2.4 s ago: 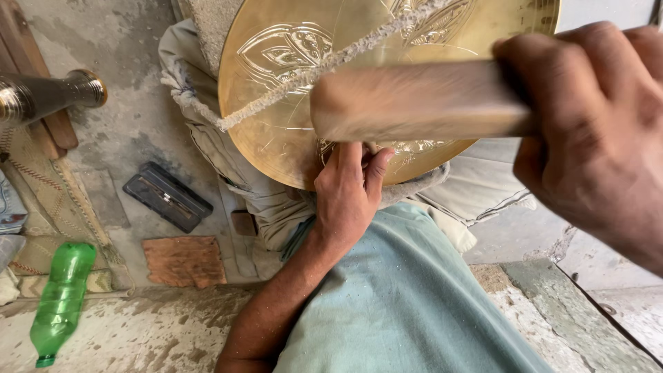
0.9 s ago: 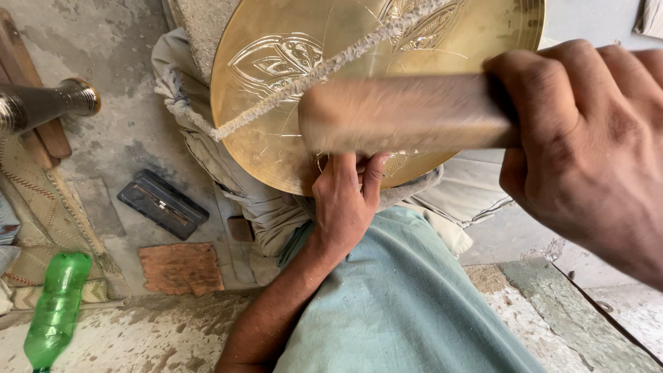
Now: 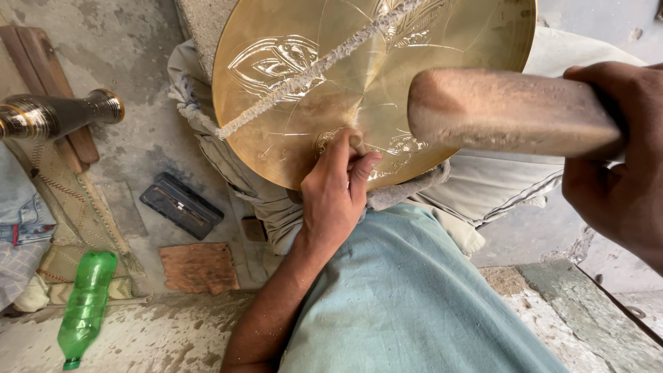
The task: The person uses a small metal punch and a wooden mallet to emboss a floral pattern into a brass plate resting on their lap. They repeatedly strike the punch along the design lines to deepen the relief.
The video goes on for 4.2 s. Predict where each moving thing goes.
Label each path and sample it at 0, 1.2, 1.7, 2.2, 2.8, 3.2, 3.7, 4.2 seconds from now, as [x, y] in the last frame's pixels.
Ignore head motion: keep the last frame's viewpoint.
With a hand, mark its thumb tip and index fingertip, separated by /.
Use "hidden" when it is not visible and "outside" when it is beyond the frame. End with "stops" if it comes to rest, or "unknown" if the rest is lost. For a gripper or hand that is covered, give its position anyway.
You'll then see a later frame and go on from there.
wooden mallet: [534, 114] [455, 122] [457, 119] [462, 110] [460, 121] [461, 122] [467, 133] [475, 92]
left hand: [377, 154]/[359, 130] [382, 153]/[364, 138] [384, 154]/[366, 136] [383, 155]/[365, 133] [386, 156]/[372, 137] [387, 156]/[371, 143] [386, 157]/[371, 135] [380, 156]/[365, 145]
right hand: [590, 137]/[584, 74] [526, 115]/[511, 61] [529, 129]/[516, 78] [528, 130]/[517, 71] [527, 143]/[527, 76] [532, 143]/[522, 77] [539, 146]/[526, 94] [507, 142]/[523, 77]

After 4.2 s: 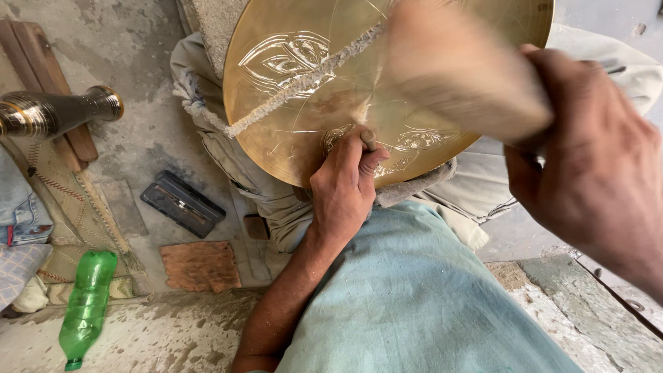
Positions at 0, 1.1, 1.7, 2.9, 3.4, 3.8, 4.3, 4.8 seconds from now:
wooden mallet: [482, 83] [473, 126] [480, 108] [497, 152] [485, 131] [417, 111] [511, 116] [587, 134]
small metal punch: [369, 141] hidden [380, 143] hidden [342, 157] [366, 149] [396, 140] [424, 148]
left hand: [384, 150]/[369, 139] [395, 159]/[377, 139] [394, 158]/[383, 136] [403, 152]/[399, 127] [371, 157]/[349, 153] [371, 163]/[355, 152] [395, 153]/[393, 140] [399, 156]/[422, 139]
right hand: [513, 133]/[532, 67] [555, 138]/[525, 86] [537, 136]/[535, 88] [550, 163]/[548, 123] [549, 150]/[538, 86] [483, 122]/[468, 54] [544, 152]/[563, 103] [529, 187]/[561, 151]

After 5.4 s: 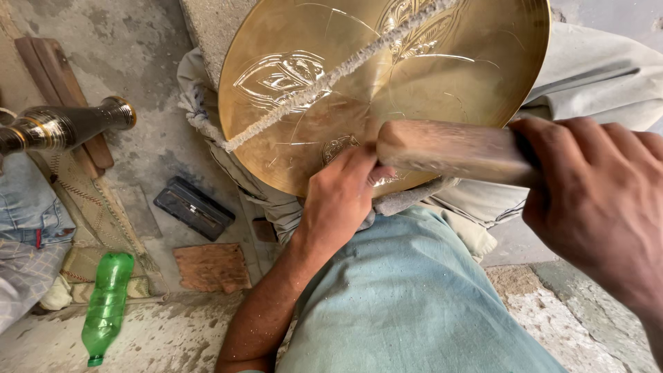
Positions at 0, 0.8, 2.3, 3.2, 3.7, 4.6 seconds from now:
wooden mallet: [485, 153] [478, 145] [523, 114] [507, 123] [613, 157] [602, 166]
small metal punch: [407, 155] [387, 151] [384, 145] [395, 146] [436, 160] [280, 217]
left hand: [389, 164]/[383, 148] [397, 167]/[388, 141] [390, 169]/[383, 143] [405, 166]/[395, 138] [418, 175]/[435, 150] [295, 220]/[281, 201]
right hand: [539, 171]/[532, 120] [533, 155]/[537, 110] [528, 162]/[544, 118] [552, 155]/[545, 109] [550, 190]/[576, 167] [559, 157]/[596, 159]

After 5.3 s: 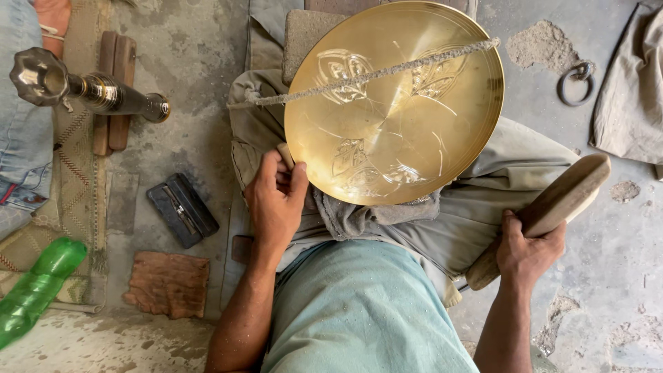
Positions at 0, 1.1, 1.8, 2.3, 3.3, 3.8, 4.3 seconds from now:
wooden mallet: [541, 216] [519, 125] [494, 144] [548, 181] [488, 219] [510, 162] [443, 121]
small metal punch: [286, 159] [380, 150] [403, 153] [429, 174] [417, 174] [352, 146] [362, 154]
left hand: [304, 163]/[293, 164] [396, 167]/[382, 153] [407, 172]/[404, 149] [410, 183]/[428, 166] [401, 186]/[415, 170] [369, 156]/[353, 150] [376, 166]/[361, 151]
right hand: [511, 207]/[536, 206] [520, 136]/[548, 111] [520, 165]/[525, 125] [505, 207]/[524, 187] [495, 231]/[504, 207] [502, 194]/[525, 159] [478, 151]/[478, 116]

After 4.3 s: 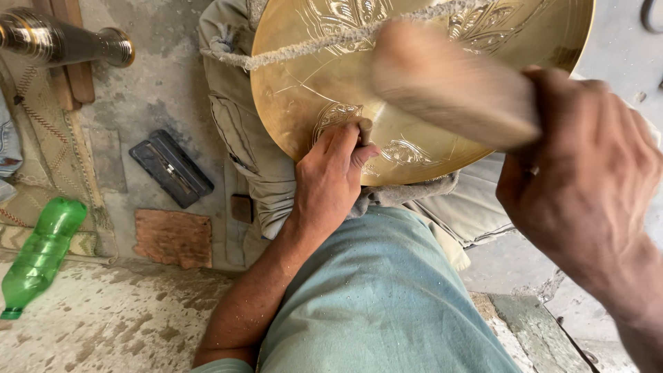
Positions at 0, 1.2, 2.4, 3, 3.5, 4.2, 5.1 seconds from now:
wooden mallet: [477, 93] [357, 142] [407, 125] [369, 154] [448, 164] [595, 198] [544, 172]
small metal punch: [364, 132] hidden hidden hidden hidden [429, 142] [412, 139]
left hand: [380, 147]/[363, 127] [358, 167]/[342, 161] [364, 166]/[345, 160] [367, 162]/[350, 153] [364, 156]/[347, 143] [416, 164]/[434, 134] [409, 155]/[418, 132]
right hand: [521, 139]/[530, 90] [468, 134]/[433, 71] [450, 123]/[412, 70] [471, 119]/[412, 54] [538, 168]/[515, 119] [536, 220]/[576, 212] [552, 188]/[571, 152]

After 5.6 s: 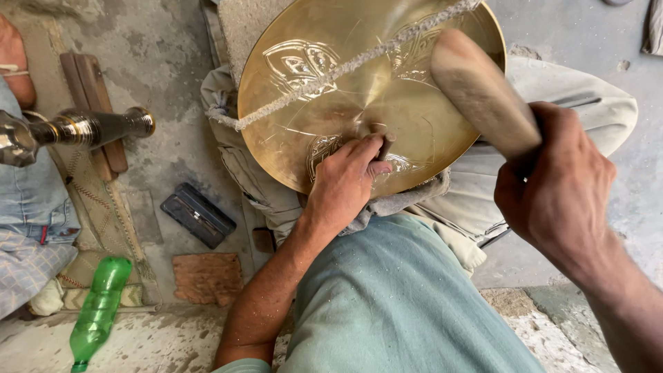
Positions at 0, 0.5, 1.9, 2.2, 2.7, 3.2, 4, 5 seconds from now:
wooden mallet: [497, 109] [473, 125] [410, 95] [427, 114] [449, 130] [546, 130] [461, 127] [416, 139]
small metal punch: [382, 146] [332, 154] [353, 151] [365, 151] [385, 150] [406, 150] [375, 157] hidden
left hand: [391, 167]/[382, 138] [352, 158]/[340, 160] [372, 158]/[354, 147] [374, 160]/[355, 140] [377, 161]/[362, 141] [403, 166]/[406, 140] [390, 164]/[376, 149] [380, 172]/[365, 170]
right hand: [515, 148]/[519, 122] [524, 153]/[518, 111] [474, 101]/[462, 47] [494, 102]/[463, 78] [516, 123]/[491, 100] [600, 148]/[592, 104] [521, 136]/[507, 102] [489, 136]/[461, 96]

